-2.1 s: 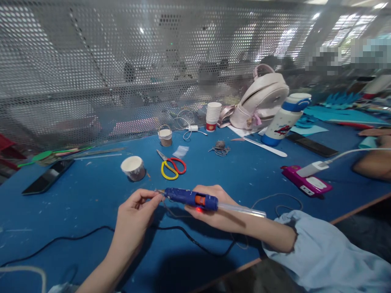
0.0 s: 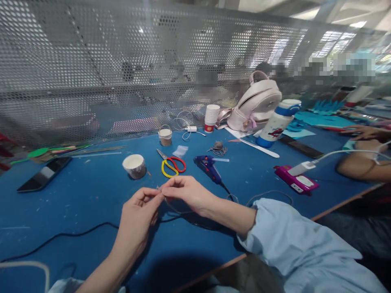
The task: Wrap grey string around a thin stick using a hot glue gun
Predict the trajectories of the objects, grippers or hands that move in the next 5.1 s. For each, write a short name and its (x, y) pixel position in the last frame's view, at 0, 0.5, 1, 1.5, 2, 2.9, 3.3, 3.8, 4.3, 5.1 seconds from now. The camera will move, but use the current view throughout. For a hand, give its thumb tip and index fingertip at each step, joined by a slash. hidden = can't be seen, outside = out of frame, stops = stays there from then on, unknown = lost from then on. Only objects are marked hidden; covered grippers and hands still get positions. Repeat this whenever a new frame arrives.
thin stick: (160, 192) (162, 193) (162, 192) (164, 192) (165, 193) (166, 192) (166, 192) (168, 195) (167, 196) (164, 191)
long grey string: (182, 214) (184, 218) (189, 216) (193, 212) (193, 210) (194, 211) (194, 210) (196, 210) (196, 224) (172, 201)
left hand: (166, 192)/(159, 195) (164, 191)/(161, 192) (163, 191)/(160, 196) (168, 193)/(162, 198) (168, 196)/(162, 200) (167, 195)/(162, 199) (166, 195)/(163, 200) (170, 196)/(166, 203) (170, 197)/(165, 203) (165, 191)/(162, 196)
right hand: (161, 192)/(163, 192) (165, 189)/(167, 192) (166, 187)/(170, 190) (169, 186)/(174, 188) (168, 189)/(171, 190) (168, 189)/(170, 192) (168, 188)/(170, 192) (172, 188)/(169, 191) (175, 191)/(169, 194) (164, 193)/(167, 195)

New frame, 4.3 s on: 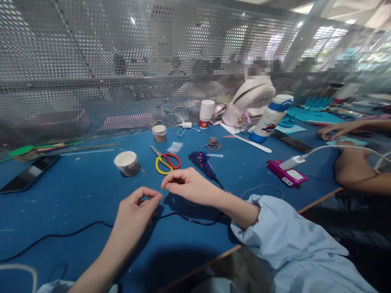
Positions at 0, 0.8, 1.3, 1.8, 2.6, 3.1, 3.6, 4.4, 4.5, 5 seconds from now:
thin stick: (161, 192) (157, 187) (156, 187) (155, 187) (155, 187) (154, 186) (153, 185) (150, 185) (149, 185) (153, 185)
long grey string: (189, 219) (165, 198) (165, 198) (165, 198) (165, 198) (165, 198) (165, 198) (162, 207) (167, 204) (175, 210)
left hand: (163, 194)/(159, 200) (158, 188)/(155, 193) (157, 187)/(156, 192) (156, 187)/(156, 193) (159, 189)/(154, 193) (156, 188)/(156, 192) (157, 188)/(153, 189) stops
right hand: (168, 187)/(162, 191) (157, 190)/(160, 191) (157, 189)/(161, 192) (158, 188)/(161, 191) (157, 189)/(161, 191) (158, 189)/(161, 191) (155, 193)/(161, 193) (160, 202)/(161, 199) (178, 193)/(175, 188) (170, 199)/(166, 188)

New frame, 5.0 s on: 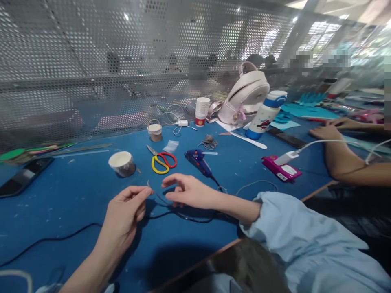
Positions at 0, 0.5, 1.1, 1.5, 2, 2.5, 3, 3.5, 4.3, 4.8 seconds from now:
blue hot glue gun: (198, 159) (198, 159) (198, 159) (197, 157) (195, 179) (193, 187) stops
thin stick: (148, 185) (148, 186) (148, 187) (153, 189) (157, 190) (162, 191) stops
long grey string: (171, 209) (157, 204) (188, 205) (190, 206) stops
left hand: (152, 187)/(148, 192) (155, 189)/(150, 191) (154, 189)/(148, 192) (159, 190)/(153, 193) (164, 192)/(156, 195) (168, 192)/(160, 196) stops
right hand: (166, 198)/(162, 187) (153, 203)/(159, 208) (211, 171)/(218, 173) (196, 165)/(197, 166) (193, 190)/(199, 195) (189, 196)/(198, 197) stops

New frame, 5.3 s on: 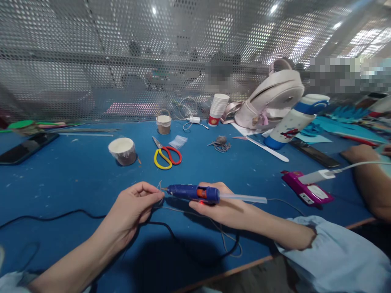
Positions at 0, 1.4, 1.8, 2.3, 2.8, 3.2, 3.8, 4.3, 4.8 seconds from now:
blue hot glue gun: (194, 193) (198, 171) (195, 174) stops
long grey string: (189, 213) (192, 213) (192, 213) (169, 206) (168, 207) (169, 206) (170, 207) stops
right hand: (189, 202)/(201, 206) (193, 177)/(192, 182) (202, 185)/(213, 185) (160, 194)/(163, 192) (158, 196)/(162, 193) (162, 193)/(163, 193) (164, 192)/(164, 192) (165, 191)/(167, 192) (167, 191)/(167, 192)

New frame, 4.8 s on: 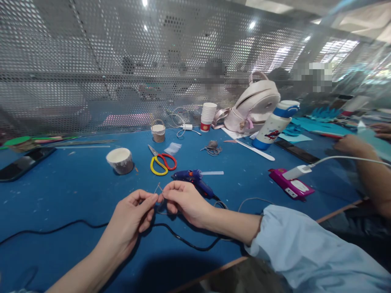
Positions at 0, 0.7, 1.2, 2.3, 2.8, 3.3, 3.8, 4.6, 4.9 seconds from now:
long grey string: (166, 212) (165, 212) (165, 212) (165, 212) (166, 212) (165, 212) (165, 214) (165, 216) (193, 209)
left hand: (160, 193)/(154, 203) (161, 194)/(154, 199) (160, 193)/(152, 204) (159, 191)/(156, 202) (161, 193)/(156, 200) (159, 192)/(155, 202) (159, 194)/(155, 198) (156, 191)/(150, 197) (156, 192)/(150, 197)
right hand: (164, 195)/(164, 196) (164, 192)/(169, 193) (164, 192)/(169, 193) (162, 192)/(167, 193) (162, 194)/(167, 194) (161, 196)/(166, 196) (160, 196)/(165, 197) (165, 216)/(165, 214) (210, 194)/(217, 202)

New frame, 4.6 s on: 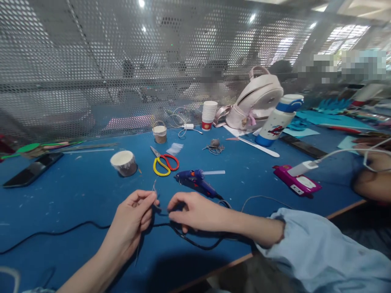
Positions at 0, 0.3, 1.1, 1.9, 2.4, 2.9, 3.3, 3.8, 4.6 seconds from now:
blue hot glue gun: (194, 177) (194, 177) (194, 177) (193, 177) (185, 189) (188, 189) stops
long grey string: (169, 216) (196, 208) (162, 215) (191, 220) stops
right hand: (169, 217)/(168, 215) (213, 194)/(220, 201) (160, 220)/(165, 233) (191, 185)/(192, 185) (182, 201)/(191, 208) stops

